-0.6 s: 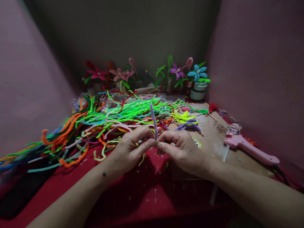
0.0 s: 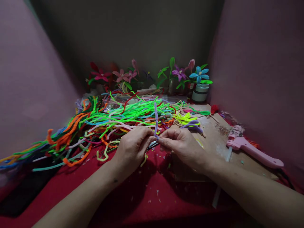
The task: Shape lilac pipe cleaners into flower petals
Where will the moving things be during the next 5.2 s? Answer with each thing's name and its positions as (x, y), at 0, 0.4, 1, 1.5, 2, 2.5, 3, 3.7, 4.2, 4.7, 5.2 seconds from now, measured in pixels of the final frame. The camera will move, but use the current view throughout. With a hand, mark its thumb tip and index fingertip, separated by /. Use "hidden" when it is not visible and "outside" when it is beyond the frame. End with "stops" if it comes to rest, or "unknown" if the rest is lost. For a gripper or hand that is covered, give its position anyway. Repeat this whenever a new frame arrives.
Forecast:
lilac pipe cleaner petal: (157, 127) (159, 132) (158, 146) (158, 146) (158, 145) (158, 145) (158, 148) (164, 134) (165, 139) (162, 137) (163, 135)
left hand: (154, 138)/(155, 140) (155, 142)/(149, 150) (157, 141)/(154, 148) (156, 138)/(155, 142) (158, 134)/(156, 138) (158, 132)/(155, 142) (162, 135)/(157, 146) (169, 145)/(165, 158) (168, 148)/(164, 158) (166, 139)/(162, 151) (167, 140)/(163, 149)
right hand: (158, 140)/(161, 147) (163, 141)/(156, 138) (157, 148)/(156, 152) (154, 148)/(154, 156) (155, 146)/(155, 154) (154, 145)/(157, 153) (154, 146)/(156, 152) (160, 135)/(163, 140) (161, 130)/(167, 137) (161, 128)/(163, 134) (162, 131)/(164, 136)

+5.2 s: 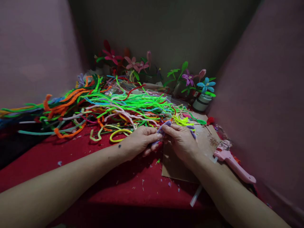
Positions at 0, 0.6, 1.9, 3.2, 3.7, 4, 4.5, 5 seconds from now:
lilac pipe cleaner petal: (161, 130) (163, 133) (170, 130) (162, 137) (160, 139) stops
left hand: (164, 135)/(158, 143) (161, 137)/(161, 146) (158, 149)/(172, 142) (155, 140)/(155, 141) (152, 142)/(152, 146) (154, 145)/(152, 149) (155, 151)/(155, 156) (159, 157)/(161, 157)
right hand: (163, 126)/(162, 131) (162, 126)/(164, 132) (166, 126)/(169, 133) (157, 135)/(162, 141) (156, 142)/(160, 144) (155, 143)/(159, 147) (156, 144)/(158, 148) (156, 143)/(158, 145)

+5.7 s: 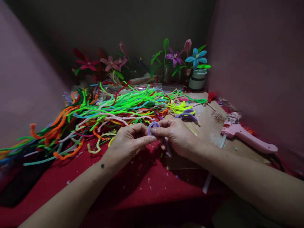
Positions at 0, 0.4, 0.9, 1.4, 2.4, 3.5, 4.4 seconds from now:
lilac pipe cleaner petal: (154, 129) (152, 130) (154, 132) (155, 128) (157, 124) stops
left hand: (156, 139)/(150, 139) (158, 141)/(151, 139) (160, 142)/(156, 139) (158, 141)/(158, 139) (154, 137)/(150, 141) (151, 130)/(149, 136) (155, 130)/(153, 137)
right hand: (150, 130)/(153, 134) (151, 124)/(152, 133) (152, 125)/(155, 132) (152, 121)/(156, 127) (153, 124)/(154, 128) (155, 126)/(158, 127) (155, 128)/(155, 130)

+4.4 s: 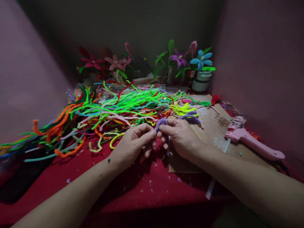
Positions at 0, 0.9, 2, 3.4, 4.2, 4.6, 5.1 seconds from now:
lilac pipe cleaner petal: (161, 125) (161, 129) (151, 122) (154, 122) (157, 125) stops
left hand: (158, 131)/(156, 138) (159, 137)/(155, 145) (147, 126)/(147, 131) (154, 134)/(152, 136) (156, 133)/(157, 133) (146, 138)/(150, 139) (150, 130)/(146, 121)
right hand: (158, 129)/(159, 131) (157, 137)/(158, 134) (150, 138)/(151, 139) (155, 128)/(156, 133) (156, 125)/(153, 129) (158, 124)/(158, 126) (157, 124)/(159, 126)

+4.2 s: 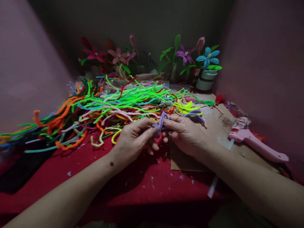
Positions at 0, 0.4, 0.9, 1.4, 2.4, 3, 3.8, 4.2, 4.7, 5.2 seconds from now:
lilac pipe cleaner petal: (161, 122) (160, 124) (162, 123) (160, 129) (156, 136) (155, 138) (157, 136) (161, 124) stops
left hand: (161, 129)/(161, 130) (150, 134)/(154, 135) (154, 126)/(150, 117) (160, 136)/(155, 144) (156, 127)/(156, 128) (154, 127)/(153, 133) (160, 126)/(154, 134) (161, 130)/(156, 130) (161, 134)/(156, 135) (156, 131)/(156, 134)
right hand: (161, 121)/(157, 125) (163, 120)/(163, 123) (162, 120)/(163, 122) (160, 122)/(161, 127) (152, 137)/(154, 142) (152, 142)/(160, 149) (154, 138)/(162, 146) (158, 126)/(159, 130) (161, 120)/(159, 132) (157, 130)/(166, 138)

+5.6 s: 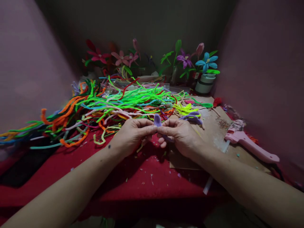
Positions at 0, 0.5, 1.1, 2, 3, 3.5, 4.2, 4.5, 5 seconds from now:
lilac pipe cleaner petal: (158, 124) (156, 126) (158, 129) (154, 129) (159, 124) (162, 123) (166, 121) (168, 120) (165, 122)
left hand: (158, 128)/(157, 131) (160, 131)/(158, 133) (157, 134)/(157, 136) (157, 127)/(156, 131) (148, 112)/(153, 119) (155, 128)/(152, 131) (167, 132)/(162, 137) (168, 137)/(161, 138) (159, 125)/(156, 135)
right hand: (156, 128)/(163, 129) (161, 130)/(158, 134) (164, 133)/(165, 137) (155, 135)/(154, 139) (157, 130)/(160, 134) (158, 125)/(167, 134) (161, 124)/(162, 127) (164, 121)/(164, 124) (160, 126)/(164, 132)

